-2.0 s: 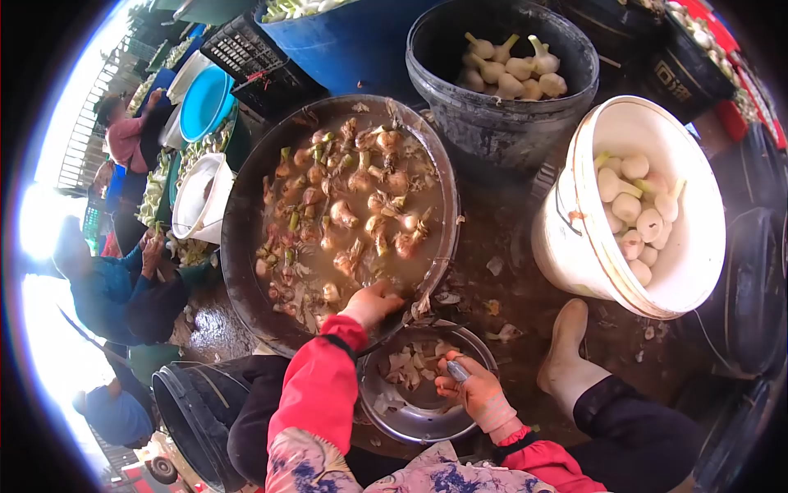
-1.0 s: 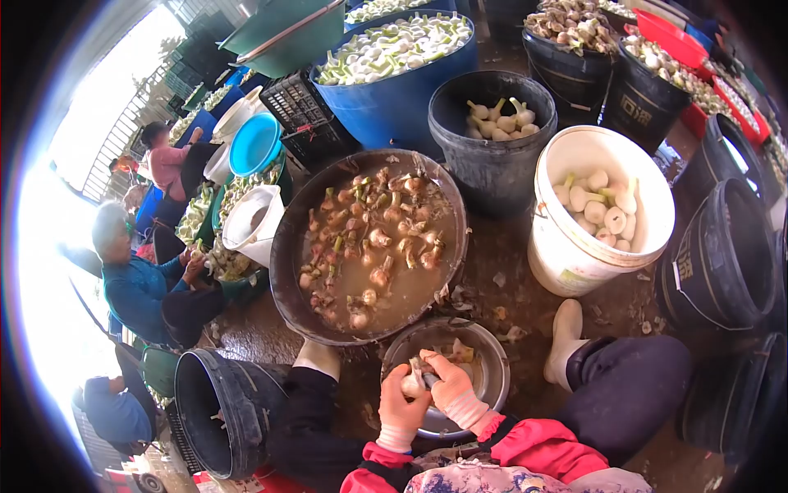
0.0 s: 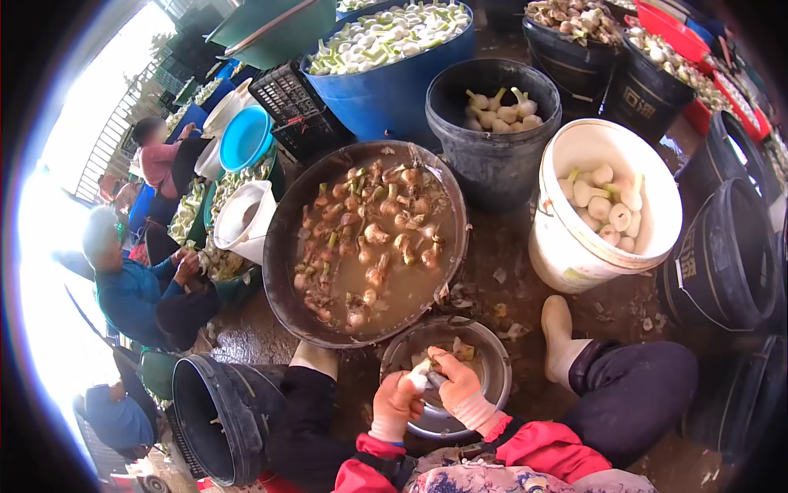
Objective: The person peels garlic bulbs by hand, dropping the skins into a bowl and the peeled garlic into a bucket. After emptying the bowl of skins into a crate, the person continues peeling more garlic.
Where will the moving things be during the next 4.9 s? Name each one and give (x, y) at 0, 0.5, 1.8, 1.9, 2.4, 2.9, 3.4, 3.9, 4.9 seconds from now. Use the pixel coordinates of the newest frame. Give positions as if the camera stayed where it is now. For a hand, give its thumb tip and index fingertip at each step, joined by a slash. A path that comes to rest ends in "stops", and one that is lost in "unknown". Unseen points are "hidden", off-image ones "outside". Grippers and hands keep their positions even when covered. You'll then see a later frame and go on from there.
small peeling knife: (436, 378) (433, 382) (419, 397) (436, 376) (437, 379) (438, 381) (433, 372) (439, 384) (433, 386)
small garlic bulb: (416, 381) (418, 386) (390, 406) (384, 406) (203, 403) hidden hidden hidden hidden
plump garlic bulb: (356, 318) (356, 318) (356, 318) (356, 318) (356, 318) (372, 311) (412, 380) (427, 400) (406, 387)
left hand: (413, 385)/(414, 381) (395, 382)/(411, 388) (376, 410)/(378, 394) (364, 410)/(369, 396) (229, 384)/(240, 362) (379, 326)/(374, 307) (397, 361)/(412, 360) (439, 405)/(418, 373) (388, 384)/(398, 373)
right hand: (441, 382)/(431, 351) (440, 384)/(430, 356) (417, 390)/(406, 371) (434, 368)/(424, 352) (446, 394)/(431, 385) (446, 382)/(432, 370) (440, 369)/(430, 348) (446, 387)/(431, 362) (437, 386)/(422, 360)

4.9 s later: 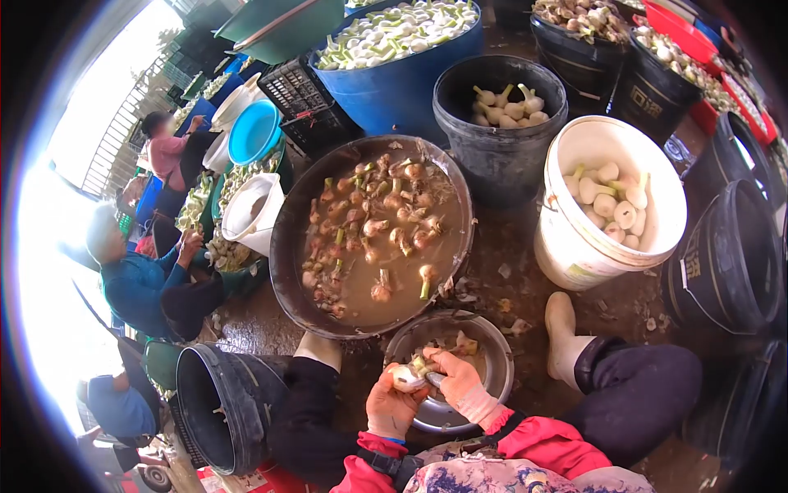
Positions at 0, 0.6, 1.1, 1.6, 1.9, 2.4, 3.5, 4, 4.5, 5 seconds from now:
small peeling knife: (435, 378) (422, 393) (426, 389) (430, 385) (427, 392) (420, 403) (436, 378) (452, 373) (446, 364) (439, 354)
plump garlic bulb: (408, 378) (406, 387) (431, 398) (424, 394) (435, 401) (401, 408) (382, 406) (475, 275) hidden hidden
pink-streaked garlic bulb: (382, 292) (382, 292) (382, 292) (382, 292) (382, 292) (382, 292) (382, 292) (394, 321) (404, 340) (411, 355)
left hand: (390, 375)/(400, 364) (392, 377)/(401, 375) (411, 387)/(424, 387) (412, 380)/(424, 372) (421, 401)/(433, 384) (421, 423)/(386, 374) (358, 394)/(374, 386) (405, 273)/(428, 256) (425, 293)/(414, 287) (428, 368)/(404, 324)
right hand: (439, 378)/(424, 352) (428, 393)/(418, 362) (475, 363)/(470, 345) (437, 386)/(422, 365) (446, 375)/(437, 357) (431, 402)/(407, 380) (433, 378)/(423, 355) (449, 374)/(441, 361) (456, 377)/(439, 363) (447, 354)/(441, 328)

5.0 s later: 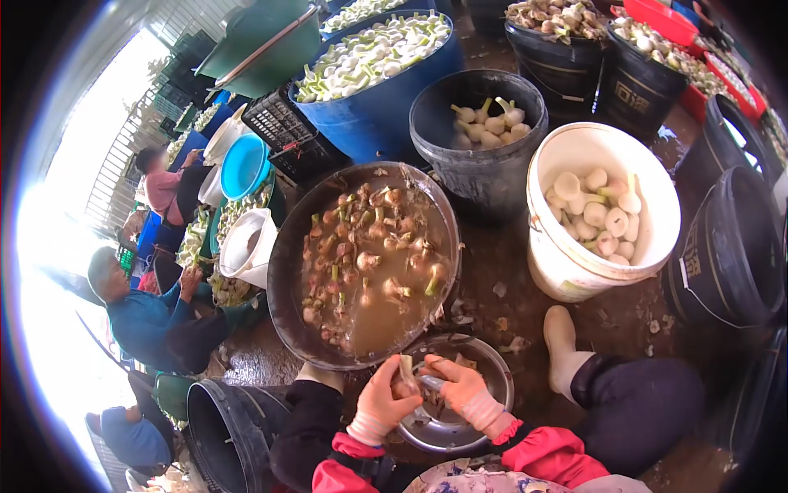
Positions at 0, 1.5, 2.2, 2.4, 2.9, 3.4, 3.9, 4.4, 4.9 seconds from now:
small peeling knife: (431, 383) (431, 401) (420, 420) (416, 425) (454, 383) (432, 397) (435, 396) hidden hidden
pink-streaked garlic bulb: (405, 385) (404, 402) (392, 441) (394, 431) (367, 425) (414, 395) (433, 407) (248, 305) hidden
left hand: (420, 398)/(395, 357) (377, 395)/(395, 390) (384, 434)/(383, 412) (396, 427)/(384, 410) (341, 414)/(360, 402) (418, 401)/(403, 392) (435, 422)/(421, 414) (216, 247)/(249, 260) (422, 221)/(410, 211)
right hand: (439, 383)/(431, 358) (426, 402)/(417, 381) (453, 394)/(444, 381) (425, 422)/(406, 405) (451, 381)/(444, 373) (432, 397)/(423, 371) (436, 398)/(428, 373) (451, 419)/(434, 409) (462, 382)/(448, 371)

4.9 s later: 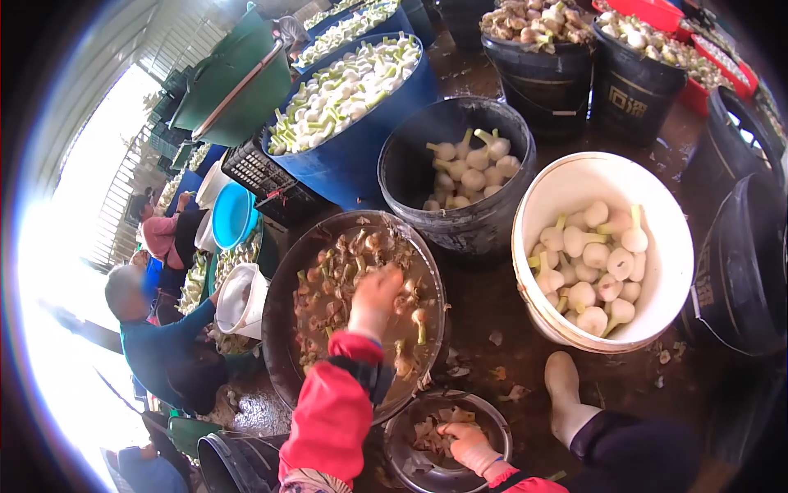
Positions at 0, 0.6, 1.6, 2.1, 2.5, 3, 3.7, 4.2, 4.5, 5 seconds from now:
small peeling knife: hidden (437, 431) (417, 467) (413, 467) (430, 461) (412, 481) (424, 468) (419, 471) (438, 457) (442, 451)
large garlic bulb: (403, 366) (402, 419) (404, 474) (392, 463) (397, 484) (396, 480) (401, 489) (381, 489) (357, 478) (376, 462)
left hand: (400, 285)/(389, 271) (408, 426)/(404, 404) (401, 481)/(393, 452) (380, 471)/(380, 449) (374, 483)/(385, 470) (399, 477)/(385, 474) (392, 478)/(393, 471) (354, 482)/(368, 474) (332, 470)/(354, 462) (346, 451)/(371, 443)
right hand: (455, 441)/(441, 430) (443, 429)/(439, 406) (412, 466)/(408, 449) (420, 464)/(403, 451) (435, 458)/(423, 446) (416, 480)/(400, 462) (425, 469)/(417, 449) (414, 471)/(404, 449) (427, 458)/(420, 440) (444, 454)/(430, 440)

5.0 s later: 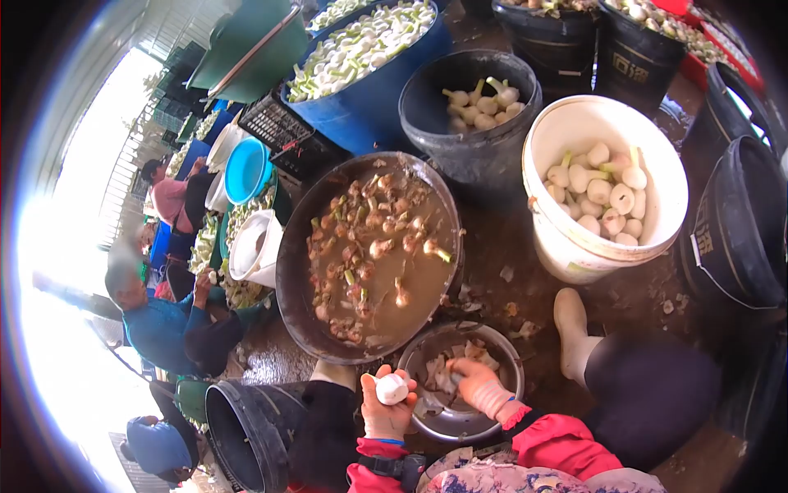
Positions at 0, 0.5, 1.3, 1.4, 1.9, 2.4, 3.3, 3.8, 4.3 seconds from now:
small peeling knife: (457, 378) hidden hidden hidden (452, 354) (446, 379) (429, 387) (464, 361) (460, 357)
large garlic bulb: (392, 389) (458, 91) hidden hidden hidden hidden hidden hidden hidden
green-stemmed garlic bulb: (431, 248) hidden hidden hidden (407, 313) (431, 384) (407, 379) (374, 403) (379, 251)
left hand: (361, 376)/(387, 368) (428, 217)/(438, 208) (391, 311)/(390, 311) (396, 306)/(396, 304) (419, 324)/(417, 313) (442, 393)/(430, 372) (396, 387)/(389, 376) (347, 401)/(375, 388) (346, 252)/(378, 247)
right hand: (459, 382)/(446, 368) (454, 378)/(442, 371) (470, 362)/(459, 348) (466, 366)/(453, 352) (449, 352)/(443, 337) (439, 376)/(439, 360) (425, 388)/(415, 375) (457, 364)/(451, 342) (451, 403)/(441, 395)

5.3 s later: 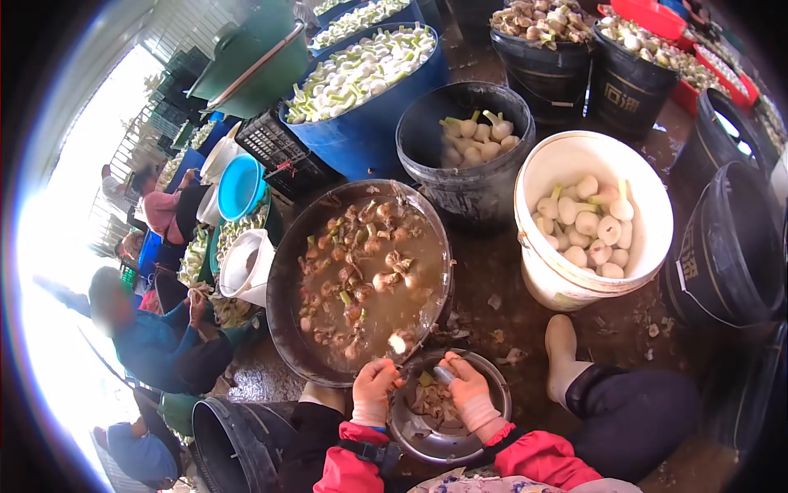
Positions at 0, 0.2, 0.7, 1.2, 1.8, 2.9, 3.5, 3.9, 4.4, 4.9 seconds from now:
small peeling knife: (445, 376) (461, 378) (456, 375) (447, 380) (440, 399) (435, 402) (425, 407) (432, 407) (441, 405) (425, 415)
purple-skinned garlic bulb: hidden hidden hidden hidden (423, 403) (423, 410) (404, 413) (409, 412) (400, 433) (418, 429)
left hand: (388, 366)/(389, 362) (367, 349)/(372, 349) (406, 331)/(400, 320) (398, 355)/(397, 346) (437, 417)/(422, 389) (438, 421)/(414, 399) (379, 414)/(393, 400) (384, 401)/(401, 402) (390, 437)/(392, 416) (400, 427)/(410, 413)
right hand: (449, 379)/(446, 354) (459, 372)/(460, 357) (451, 369)/(453, 361) (442, 375)/(442, 365) (435, 395)/(430, 377) (441, 401)/(434, 373) (427, 406)/(420, 386) (432, 404)/(423, 385) (439, 398)/(434, 386) (433, 416)/(415, 399)

